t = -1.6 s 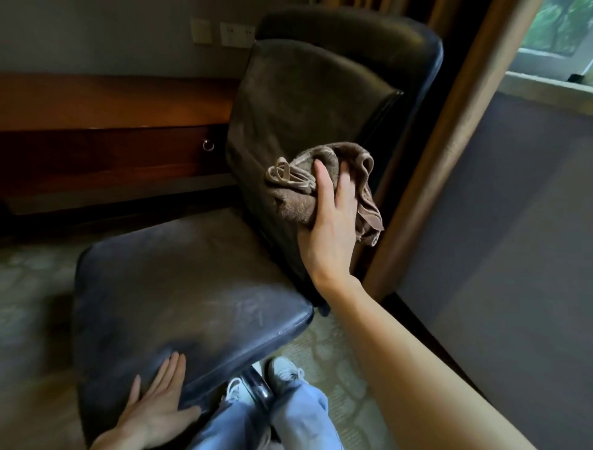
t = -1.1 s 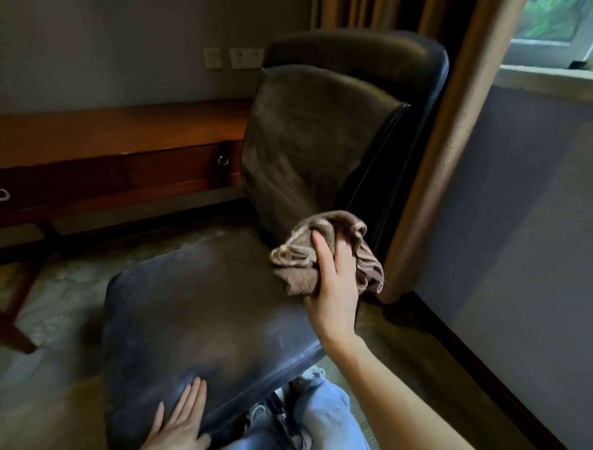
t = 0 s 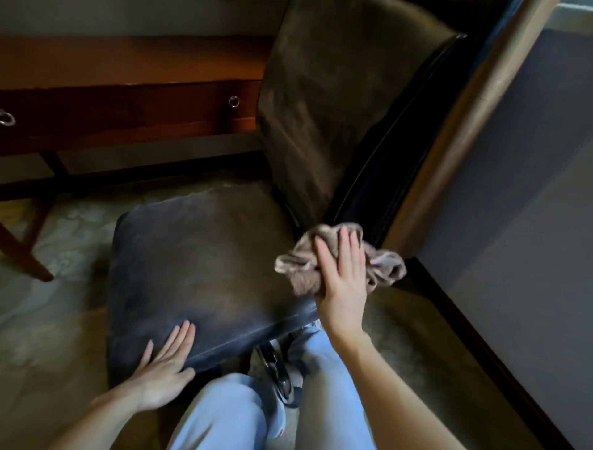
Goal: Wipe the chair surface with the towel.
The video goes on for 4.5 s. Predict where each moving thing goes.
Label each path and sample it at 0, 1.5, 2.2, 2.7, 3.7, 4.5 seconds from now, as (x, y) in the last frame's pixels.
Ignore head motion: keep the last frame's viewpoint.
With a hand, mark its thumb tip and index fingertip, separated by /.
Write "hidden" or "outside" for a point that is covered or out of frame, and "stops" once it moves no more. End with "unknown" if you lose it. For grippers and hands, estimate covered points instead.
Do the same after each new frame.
brown towel: (334, 258) (361, 222) (396, 49) (323, 171) (344, 132) outside
black leather swivel chair: (292, 218) (292, 218) (292, 218) (292, 218) (292, 218) (296, 171)
left hand: (190, 364)/(191, 325) (233, 310)/(226, 305) (276, 284)/(263, 275) (288, 242)/(291, 245) (277, 200)/(286, 201) (482, 138)/(469, 62)
right hand: (333, 277)/(324, 238) (373, 233)/(346, 203) (463, 20)/outside (338, 186)/(323, 144) (380, 131)/(348, 77) outside

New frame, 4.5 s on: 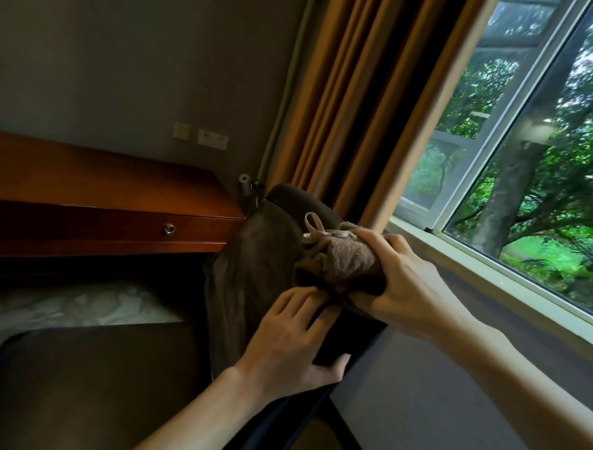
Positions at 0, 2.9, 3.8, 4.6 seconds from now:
brown towel: (340, 262) hidden (301, 202) (300, 197)
black leather swivel chair: (236, 357) hidden (214, 328) (213, 330)

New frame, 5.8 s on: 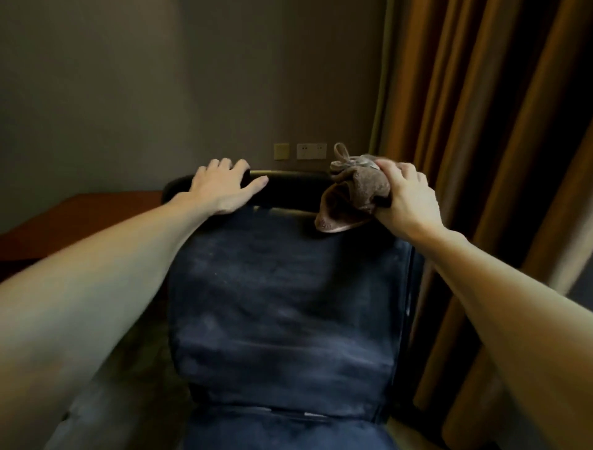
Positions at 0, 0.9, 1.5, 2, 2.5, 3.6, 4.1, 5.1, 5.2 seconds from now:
brown towel: (354, 190) (283, 265) (103, 187) (60, 231) (54, 285) (33, 262) (55, 333) outside outside
black leather swivel chair: (287, 366) (206, 414) (202, 389) (192, 395) (189, 394) (179, 409) (184, 404) (188, 407) (183, 408)
left hand: (262, 175)/(243, 170) (128, 186)/(123, 177) (83, 188)/(89, 197) (39, 193)/(66, 209) (45, 190)/(76, 201) (44, 203)/(57, 218) (39, 205)/(61, 225) (51, 250)/(88, 261) (51, 250)/(87, 265)
right hand: (368, 205)/(376, 161) (298, 287)/(283, 234) (97, 204)/(103, 164) (63, 242)/(48, 197) (47, 304)/(62, 275) (45, 288)/(26, 249) (29, 345)/(43, 331) outside outside

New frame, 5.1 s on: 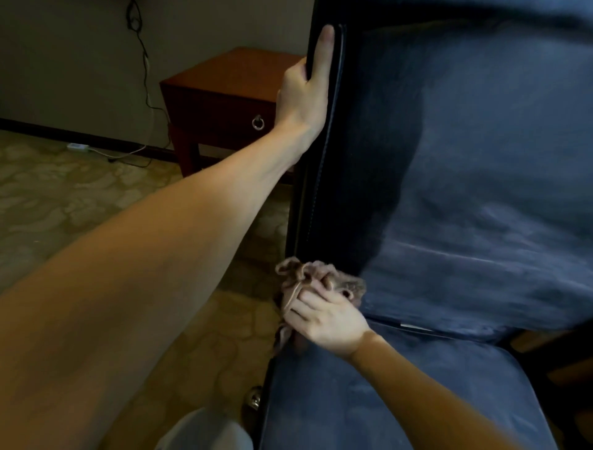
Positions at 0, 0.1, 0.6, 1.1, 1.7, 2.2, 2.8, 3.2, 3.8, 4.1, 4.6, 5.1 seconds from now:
brown towel: (313, 292) (322, 315) (319, 336) outside (422, 135) (387, 233) (385, 314) (378, 326) outside outside (560, 122) (499, 214)
black leather swivel chair: (417, 278) (416, 277) (417, 281) (430, 274) (449, 272) (455, 280) (464, 283) (476, 291) (502, 296) (483, 287) stops
left hand: (328, 36)/(336, 77) (325, 38)/(340, 79) (330, 41)/(327, 92) (332, 22)/(327, 55) outside outside outside outside (539, 97)/(540, 20) (516, 106)/(512, 28) (525, 86)/(527, 22) (519, 90)/(529, 24)
right hand: (300, 303)/(289, 302) (312, 322)/(304, 317) (316, 328)/(307, 328) (502, 44)/outside (405, 161)/(415, 119) (374, 244)/(382, 218) (374, 314)/(367, 309) (389, 358)/(373, 314) outside (582, 100)/outside (547, 136)/(562, 100) (477, 213)/(493, 197)

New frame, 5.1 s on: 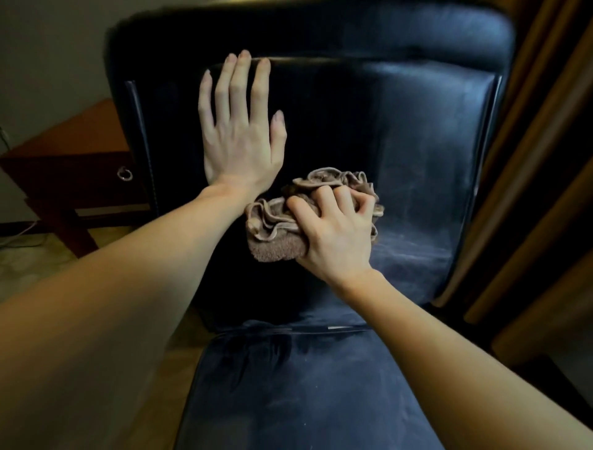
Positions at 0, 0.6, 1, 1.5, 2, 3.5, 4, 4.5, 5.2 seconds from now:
brown towel: (308, 213) (308, 284) (323, 335) (324, 325) (423, 43) (361, 287) (361, 308) (361, 325) (364, 330)
black leather swivel chair: (315, 283) (320, 279) (327, 276) (332, 281) (324, 287) (328, 287) (325, 284) (322, 283) (320, 286)
left hand: (274, 109)/(253, 56) (277, 107)/(255, 54) (279, 110)/(258, 57) (287, 108)/(266, 51) (299, 124)/(262, 57) (296, 139)/(262, 82) (290, 141)/(260, 84) stops
right hand: (288, 217)/(299, 199) (296, 285)/(295, 270) (316, 341)/(312, 334) (329, 339)/(326, 319) (407, 83)/(412, 2) (351, 290)/(356, 266) (358, 314)/(353, 288) (352, 335)/(355, 307) (360, 324)/(362, 324)

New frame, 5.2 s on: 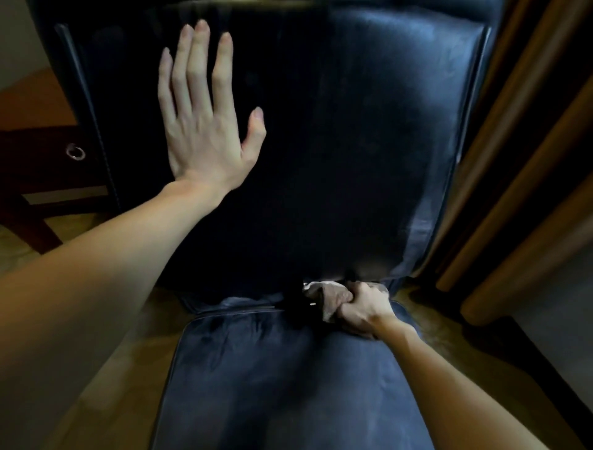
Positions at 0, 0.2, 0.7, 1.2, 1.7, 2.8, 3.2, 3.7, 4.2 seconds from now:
brown towel: (341, 302) (348, 312) (509, 42) (461, 18) (414, 148) (373, 280) (356, 298) (367, 300) (380, 297)
black leather swivel chair: (292, 260) (292, 260) (291, 263) (286, 257) (277, 259) (289, 264) (294, 258) (286, 261) (286, 261)
left hand: (251, 102)/(210, 31) (252, 105)/(211, 30) (327, 101)/(305, 20) (366, 121)/(352, 50) (354, 116)/(341, 48) (350, 113)/(335, 45) (349, 116)/(334, 54) (322, 192)/(335, 137) (73, 283)/(104, 280)
right hand: (337, 297)/(339, 297) (340, 305)/(340, 301) (478, 84)/(519, 13) (449, 64)/outside (398, 156)/(425, 117) (382, 285)/(382, 260) (359, 313)/(364, 286) (357, 320)/(370, 294) (360, 313)/(380, 291)

